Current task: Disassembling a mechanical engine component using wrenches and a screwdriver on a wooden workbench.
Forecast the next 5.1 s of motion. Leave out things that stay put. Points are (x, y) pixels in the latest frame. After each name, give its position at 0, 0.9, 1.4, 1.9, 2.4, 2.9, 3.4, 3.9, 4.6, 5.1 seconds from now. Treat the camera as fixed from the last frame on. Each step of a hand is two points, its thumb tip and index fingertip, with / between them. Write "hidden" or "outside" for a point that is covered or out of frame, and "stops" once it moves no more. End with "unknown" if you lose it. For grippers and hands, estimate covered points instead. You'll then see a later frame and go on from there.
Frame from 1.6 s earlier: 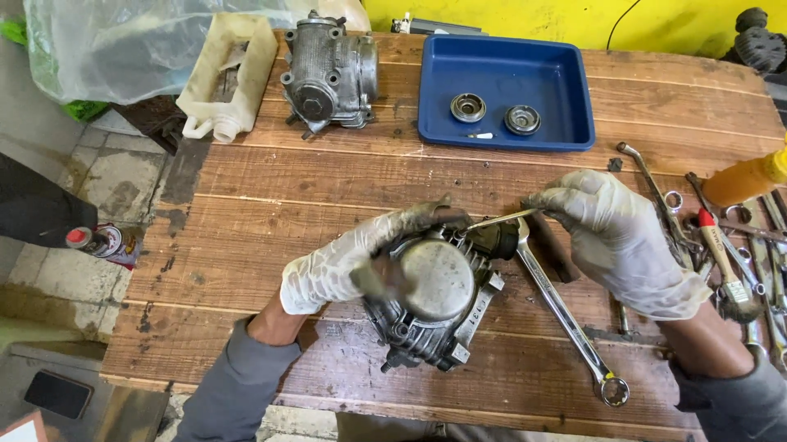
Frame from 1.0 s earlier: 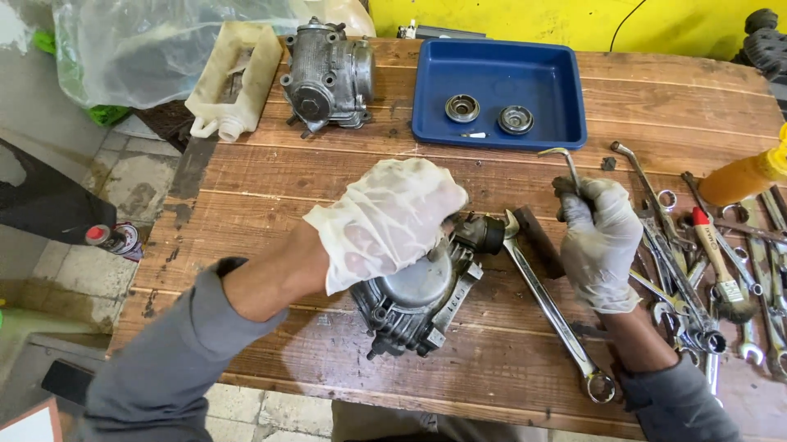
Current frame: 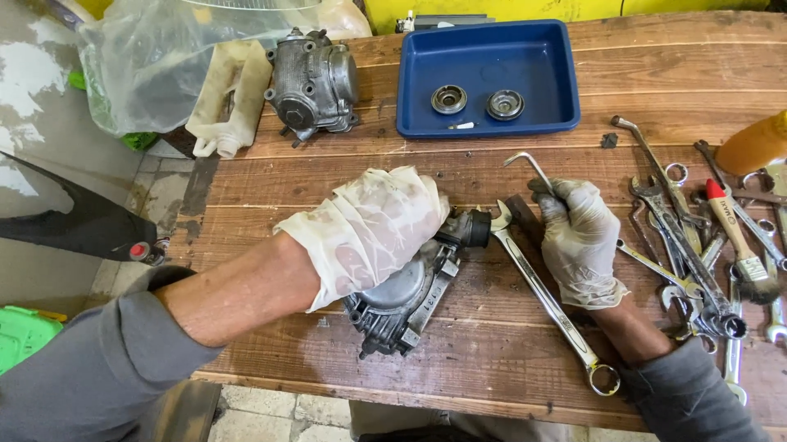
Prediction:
L-shaped hex key: (539, 171) (528, 176) (524, 176) (524, 177) (520, 177) (517, 180) (515, 180) (511, 182) stops
left hand: (433, 233)/(417, 218) (434, 221)/(408, 217) (436, 227)/(410, 215) (431, 250)/(431, 215) (423, 246)/(415, 214) (414, 239)/(408, 210) (425, 247)/(412, 221) (423, 238)/(418, 208) (422, 231)/(423, 218) (441, 210)/(429, 205)
right hand: (542, 193)/(543, 192) (538, 197)/(538, 192) (536, 199)/(540, 196) (537, 200)/(538, 195) (533, 200)/(533, 195) (531, 202)/(530, 197) (529, 200)/(530, 198) stops

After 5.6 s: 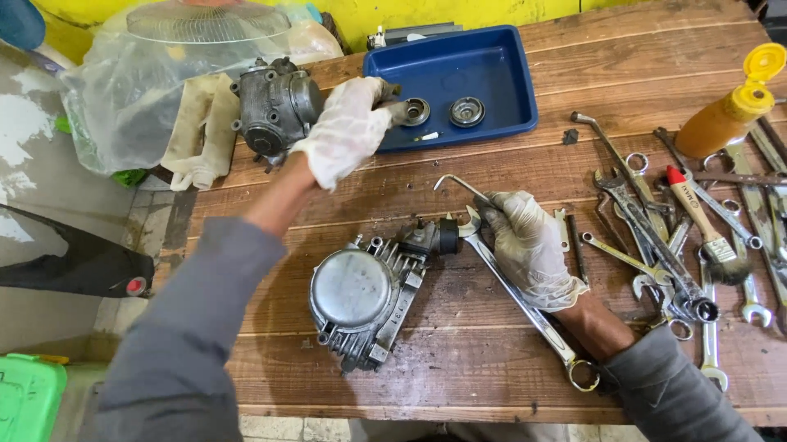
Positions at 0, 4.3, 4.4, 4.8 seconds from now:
finned metal cylinder head with round cover: (368, 292) (393, 288) stops
L-shaped hex key: (470, 189) hidden (376, 368) (385, 360)
left hand: (406, 113)/(395, 114) (347, 357)/(355, 290) (361, 350)/(355, 286) (361, 334)/(344, 289)

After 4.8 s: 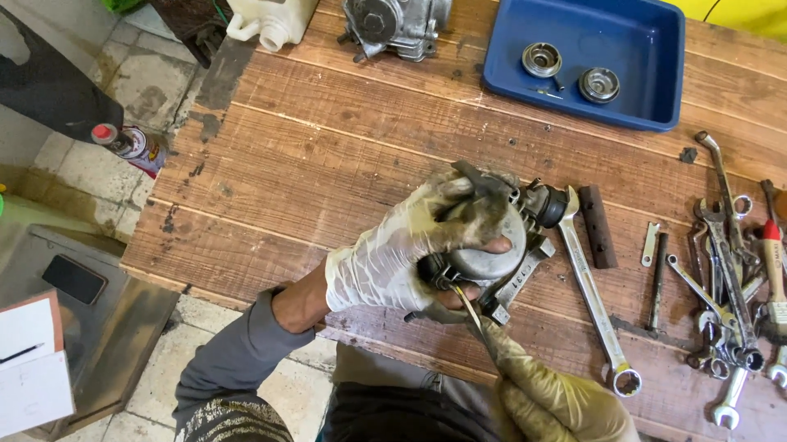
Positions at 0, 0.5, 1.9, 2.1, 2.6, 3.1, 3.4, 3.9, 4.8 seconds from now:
finned metal cylinder head with round cover: (489, 252) (486, 243) (498, 207) (492, 237) (492, 249) (490, 256) (485, 255) (490, 248) (495, 253)
L-shaped hex key: (478, 325) (502, 278) hidden (422, 276) (469, 347) (514, 250) (461, 200) (436, 288) (511, 283)
left hand: (479, 294)/(503, 243) (472, 297)/(502, 240) (436, 299)/(489, 208) (422, 265)/(492, 226) (459, 313)/(492, 234) (456, 326)/(494, 188) (456, 318)/(485, 179) (453, 316)/(490, 186) (458, 317)/(488, 189)
right hand: (522, 391)/(500, 334) (560, 260)/(555, 224) (378, 164)/(322, 55) (242, 215)/(192, 76) (418, 377)/(415, 293) (603, 222)/(594, 190) (466, 127)/(456, 55) (277, 300)/(305, 313) (621, 355)/(571, 283)

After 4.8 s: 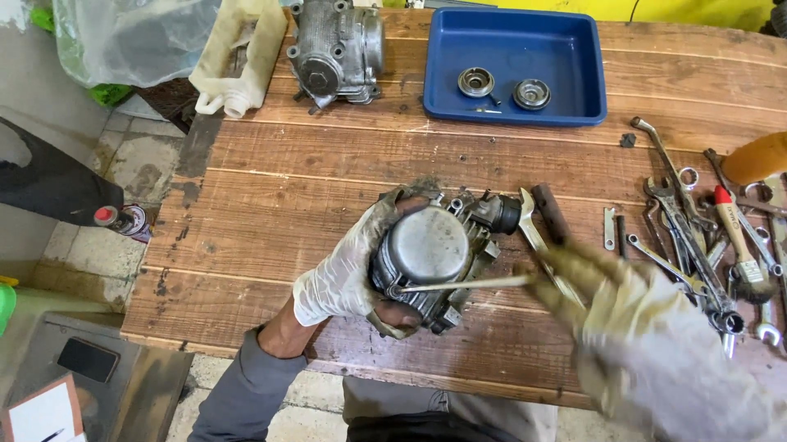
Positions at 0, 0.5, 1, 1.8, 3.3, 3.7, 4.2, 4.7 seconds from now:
L-shaped hex key: (470, 284) (443, 233) (391, 205) (268, 188) (508, 304) (484, 319) (479, 317) (475, 318)
left hand: (412, 321)/(421, 202) (409, 323)/(418, 200) (413, 321)/(416, 191) (398, 313)/(386, 276) (413, 295)/(389, 272) (416, 307)/(384, 283) (410, 321)/(359, 275) (412, 302)/(393, 279)
right hand: (581, 333)/(520, 273) (463, 204)/(479, 134) (369, 163)/(380, 167) (291, 219)/(312, 230) (506, 324)/(502, 318) (486, 341)/(486, 332) (483, 337)/(477, 323) (480, 339)/(474, 317)

